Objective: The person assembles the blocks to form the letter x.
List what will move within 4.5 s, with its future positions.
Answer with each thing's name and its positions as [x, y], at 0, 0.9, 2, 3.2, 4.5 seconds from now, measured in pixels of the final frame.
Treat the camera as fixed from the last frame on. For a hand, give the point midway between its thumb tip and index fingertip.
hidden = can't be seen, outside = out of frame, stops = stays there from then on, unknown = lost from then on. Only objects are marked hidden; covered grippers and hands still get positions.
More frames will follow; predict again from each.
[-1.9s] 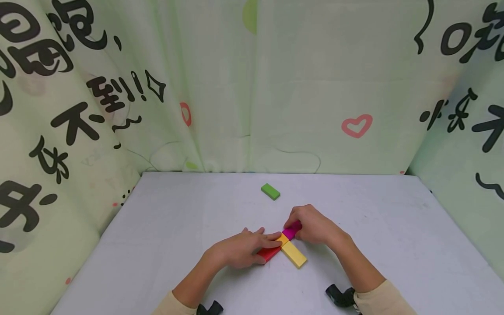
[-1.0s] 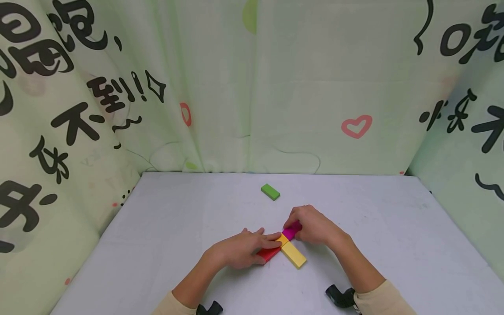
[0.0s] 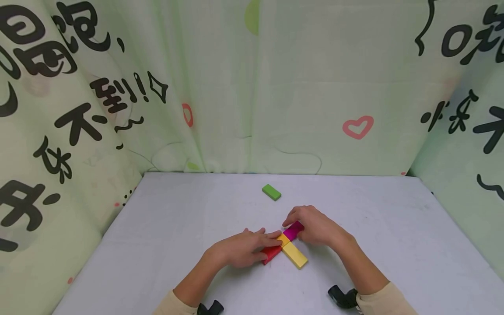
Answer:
left hand: [281, 247] [272, 236] [270, 225] [269, 195] [279, 188]
right hand: [296, 230] [300, 235] [299, 245] [298, 246] unknown

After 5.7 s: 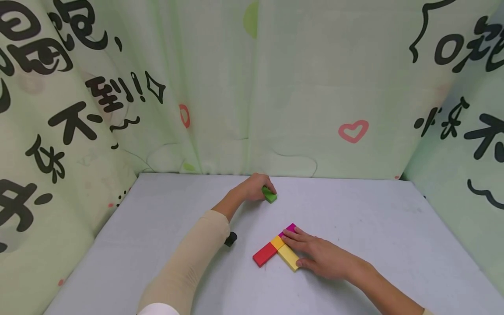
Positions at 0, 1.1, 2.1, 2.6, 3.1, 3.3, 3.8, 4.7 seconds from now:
green rectangular block: [269, 194] [268, 202] [265, 214] [266, 220] [266, 226] [267, 227] stops
left hand: [277, 195] [276, 203] [275, 215] [276, 222] [276, 227] [277, 229] stops

